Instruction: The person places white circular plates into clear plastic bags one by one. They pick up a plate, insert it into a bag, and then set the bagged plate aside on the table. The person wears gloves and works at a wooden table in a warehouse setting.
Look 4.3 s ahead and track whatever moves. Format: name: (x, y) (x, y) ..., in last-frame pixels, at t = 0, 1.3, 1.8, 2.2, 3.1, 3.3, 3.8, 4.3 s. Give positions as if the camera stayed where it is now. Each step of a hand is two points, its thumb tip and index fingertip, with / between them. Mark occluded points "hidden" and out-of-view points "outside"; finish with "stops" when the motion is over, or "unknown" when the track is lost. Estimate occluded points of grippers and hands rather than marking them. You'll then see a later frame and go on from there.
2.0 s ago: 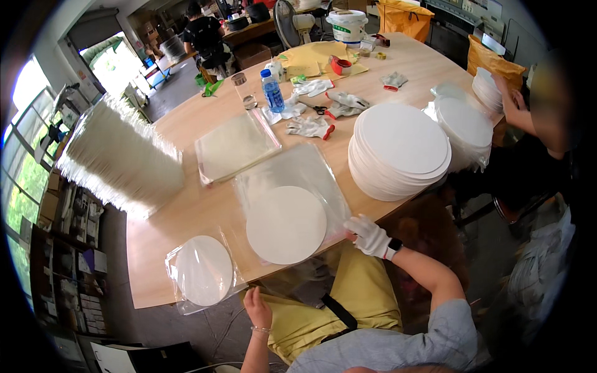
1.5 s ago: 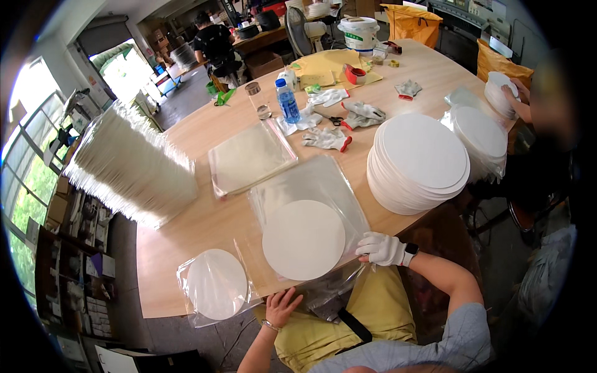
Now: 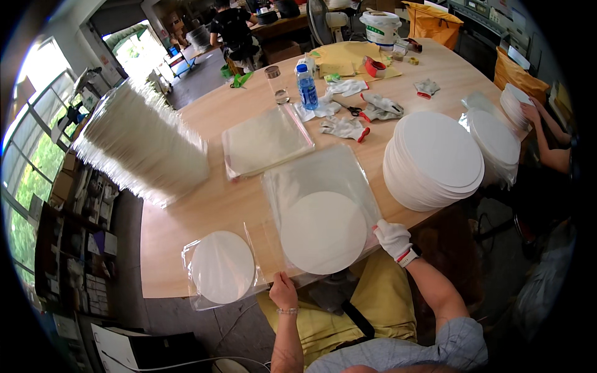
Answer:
white round plate: (323, 232) (321, 232) (313, 239) (223, 265) (213, 265) stops
clear plastic bag: (323, 228) (321, 226) (312, 235) (223, 264) (215, 265) stops
white round plate: (442, 149) (442, 149) (442, 149) (442, 149) (442, 149) (442, 149) (448, 143) (370, 202)
left hand: (283, 272)/(284, 277) (321, 294)/(311, 287) (300, 271)/(301, 265) (218, 299)/(203, 298) (195, 278)/(179, 271) (198, 271)/(182, 261) (333, 242)/(336, 232) (333, 229)/(335, 219)
right hand: (374, 227)/(381, 230) (370, 226)/(377, 225) (369, 243)/(365, 229) (255, 269)/(258, 270) (293, 265)/(292, 260) (421, 210)/(423, 199) (455, 182)/(454, 180) (416, 211)/(431, 185)

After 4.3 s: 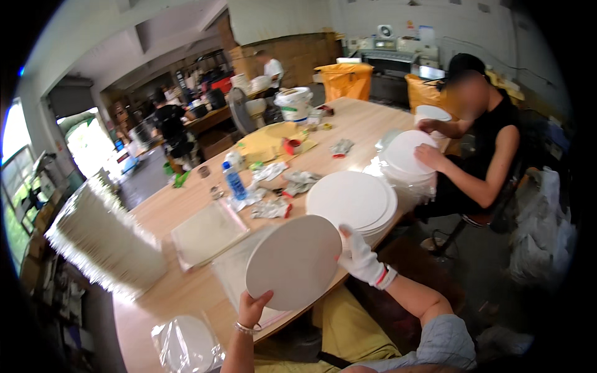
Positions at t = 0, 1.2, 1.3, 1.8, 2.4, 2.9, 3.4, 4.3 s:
white round plate: (294, 263) (326, 286) (326, 319) (295, 306) (291, 291) (294, 296) (282, 276) (282, 278)
clear plastic bag: (244, 275) (244, 275) (256, 276) (254, 279) (254, 284) (277, 289) (281, 282) (269, 282)
left hand: (271, 291)/(271, 283) (270, 305)/(266, 295) (267, 299)/(264, 296) (240, 293)/(240, 294) (256, 305)/(239, 301) (319, 319)/(317, 313) (316, 323)/(318, 319) (282, 341)/(291, 339)
right hand: (337, 257)/(340, 233) (369, 283)/(360, 276) (369, 306)/(361, 306) (334, 311)/(328, 310) (324, 301)/(322, 299) (324, 310)/(322, 306) (314, 300)/(307, 297) (314, 307)/(315, 305)

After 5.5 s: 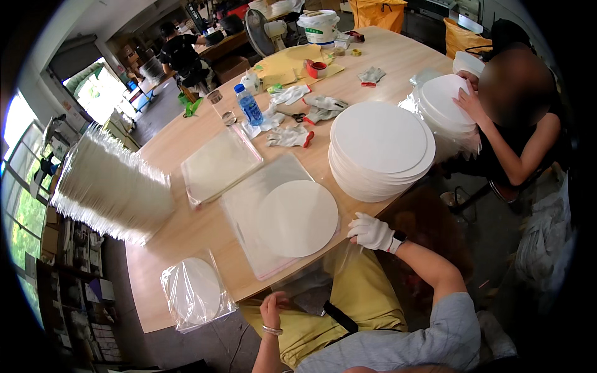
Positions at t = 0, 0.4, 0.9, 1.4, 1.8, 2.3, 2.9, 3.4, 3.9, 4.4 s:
white round plate: (298, 218) (298, 218) (300, 227) (299, 229) (297, 229) (295, 230) (301, 238) (199, 279) (192, 291) (194, 293)
clear plastic bag: (300, 226) (300, 225) (299, 227) (296, 227) (293, 228) (292, 228) (298, 238) (199, 281) (192, 293) (194, 294)
left hand: (275, 297)/(277, 291) (283, 284)/(284, 279) (271, 275)/(274, 281) (271, 270)/(272, 277) (281, 266)/(270, 261) (304, 270)/(289, 255) (304, 268)/(307, 266) (207, 311)/(202, 310) (210, 295)/(198, 286) (205, 298)/(189, 289)
right hand: (355, 239)/(358, 238) (362, 237)/(363, 235) (361, 222)/(365, 227) (353, 222)/(360, 224) (350, 220)/(355, 218) (350, 228)/(353, 214) (356, 240)/(356, 232) (247, 286)/(242, 279) (229, 293)/(229, 290) (399, 185)/(398, 181)

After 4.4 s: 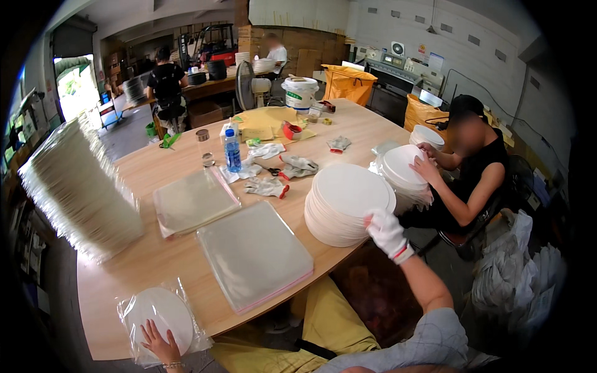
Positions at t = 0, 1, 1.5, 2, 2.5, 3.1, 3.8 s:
white round plate: (354, 190) (312, 243) (256, 253) (257, 260) (327, 288) (286, 276) (288, 279)
clear plastic bag: (255, 255) (255, 255) (255, 255) (255, 255) (250, 254) (255, 258) (270, 268)
left hand: (168, 333)/(151, 321) (292, 270)/(288, 259) (237, 277)/(225, 266) (235, 280)/(224, 271) (256, 282)/(252, 280) (239, 281)/(241, 284) (300, 303)/(297, 298)
right hand: (366, 228)/(366, 224) (357, 257)/(361, 241) (295, 247)/(294, 231) (303, 250)/(303, 244) (368, 284)/(359, 281) (318, 294)/(315, 291) (314, 300)/(311, 293)

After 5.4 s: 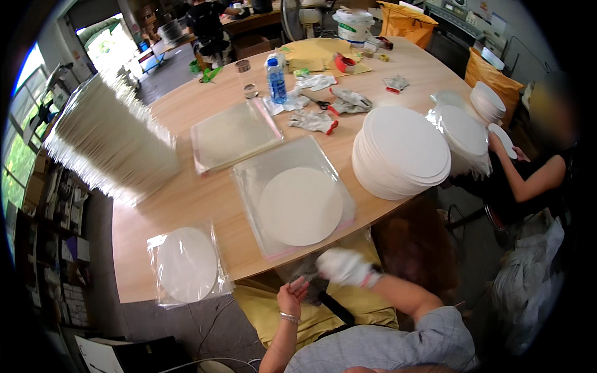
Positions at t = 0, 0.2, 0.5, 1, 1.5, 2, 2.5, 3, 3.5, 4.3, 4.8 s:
white round plate: (300, 206) (300, 206) (300, 206) (300, 206) (304, 214) (303, 214) (304, 215) (304, 219) (289, 230) (189, 260) (185, 267)
clear plastic bag: (300, 211) (304, 212) (304, 212) (304, 211) (302, 211) (301, 212) (302, 211) (303, 215) (289, 226) (189, 262) (186, 267)
left hand: (286, 284)/(297, 282) (283, 285)/(297, 283) (275, 287)/(288, 285) (286, 279)/(285, 272) (265, 260)/(268, 266) (268, 253)/(265, 262) (295, 260)/(283, 244) (305, 255)/(308, 252) (277, 269)/(280, 270) (199, 272)/(186, 262) (187, 274)/(169, 265)
right hand: (337, 266)/(339, 265) (447, 248)/(450, 241) (380, 239)/(382, 225) (363, 230)/(363, 228) (359, 217)/(362, 220) (354, 216)/(360, 218) (347, 229)/(349, 210) (367, 227)/(366, 224) (337, 240)/(332, 227) (236, 261)/(234, 260) (428, 183)/(429, 177)

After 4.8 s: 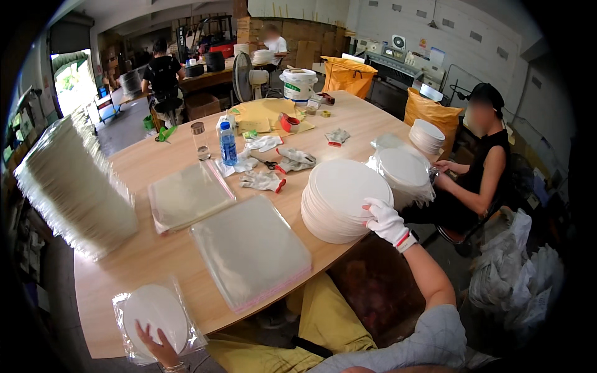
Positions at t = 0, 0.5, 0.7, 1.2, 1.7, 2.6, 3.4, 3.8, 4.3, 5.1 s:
white round plate: (351, 188) (348, 194) (326, 238) (257, 251) (284, 236) (307, 309) (283, 266) (283, 265) (253, 257) (250, 256)
clear plastic bag: (250, 250) (250, 250) (250, 250) (250, 250) (250, 250) (248, 251) (245, 252) (260, 258) (251, 257) (247, 256)
left hand: (157, 330)/(138, 322) (297, 277)/(297, 268) (300, 259)/(298, 250) (231, 272)/(222, 262) (241, 279)/(228, 259) (247, 276)/(243, 273) (245, 279)/(245, 273) (280, 277)/(278, 272) (282, 302)/(281, 299) (259, 323)/(268, 319)
right hand: (370, 219)/(370, 214) (368, 228)/(367, 228) (356, 271)/(355, 266) (295, 239)/(290, 221) (331, 244)/(328, 237) (347, 295)/(339, 297) (315, 283)/(311, 280) (315, 282)/(312, 280) (281, 285)/(277, 287) (297, 279)/(296, 276)

